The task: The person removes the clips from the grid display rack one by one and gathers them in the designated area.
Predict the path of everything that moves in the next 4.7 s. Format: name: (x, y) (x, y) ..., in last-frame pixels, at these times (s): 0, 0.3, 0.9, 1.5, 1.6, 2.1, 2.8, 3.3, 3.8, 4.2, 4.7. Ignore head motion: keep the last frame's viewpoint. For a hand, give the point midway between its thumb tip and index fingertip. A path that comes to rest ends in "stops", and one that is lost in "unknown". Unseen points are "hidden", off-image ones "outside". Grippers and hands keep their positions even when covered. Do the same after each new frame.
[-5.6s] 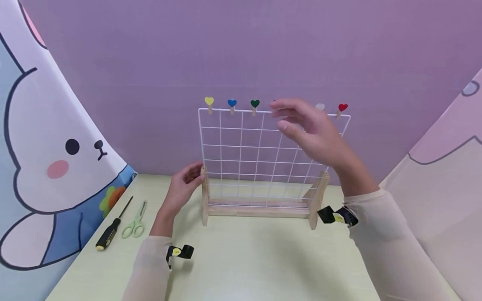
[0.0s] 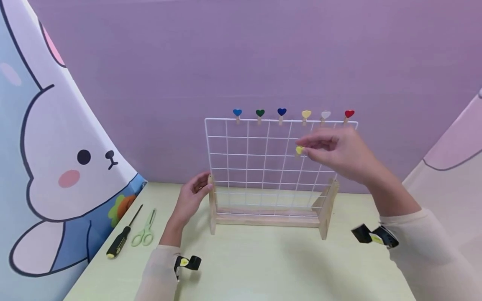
yellow heart clip: (300, 151) (313, 173) (337, 204) (343, 220) (343, 222) (338, 224) (335, 221) stops
right hand: (299, 150) (312, 173) (337, 203) (342, 218) (341, 220) (337, 223) (334, 221) (333, 221) (339, 212) (346, 196) (378, 147)

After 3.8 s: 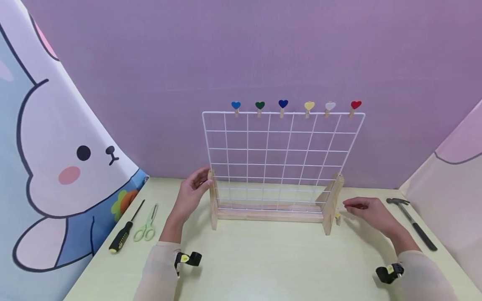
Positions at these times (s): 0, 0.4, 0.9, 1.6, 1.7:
right hand: (344, 207) (351, 191) (385, 140) (392, 93) (387, 89)

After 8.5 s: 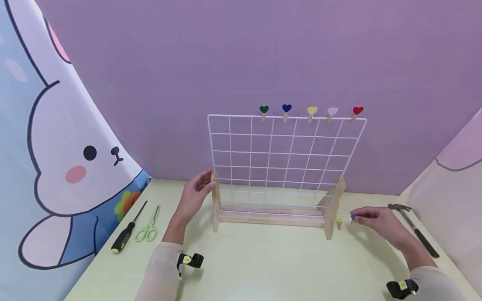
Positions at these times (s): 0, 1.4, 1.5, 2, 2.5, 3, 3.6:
right hand: (351, 217) (350, 221) (351, 218) (377, 176) (399, 126) (392, 105) (354, 84)

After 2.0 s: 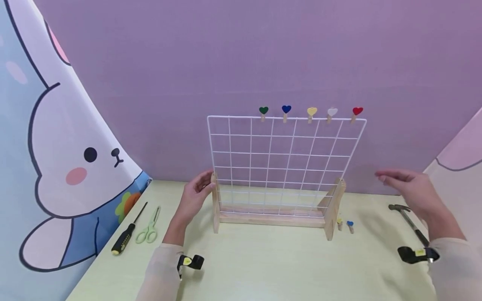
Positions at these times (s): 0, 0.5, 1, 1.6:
right hand: (377, 176) (399, 126) (391, 105) (354, 85)

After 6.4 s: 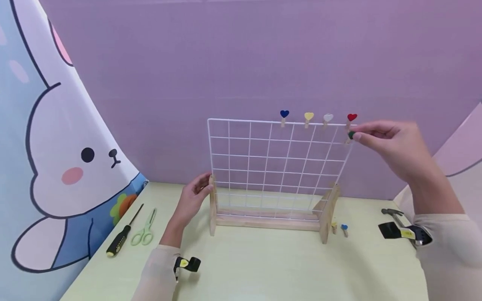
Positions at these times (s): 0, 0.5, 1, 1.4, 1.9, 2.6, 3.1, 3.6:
dark green heart clip: (351, 136) (362, 174) (363, 207) (358, 226) (355, 229) stops
right hand: (353, 136) (366, 174) (365, 205) (357, 223) (354, 227) (353, 227) (350, 223) (363, 201)

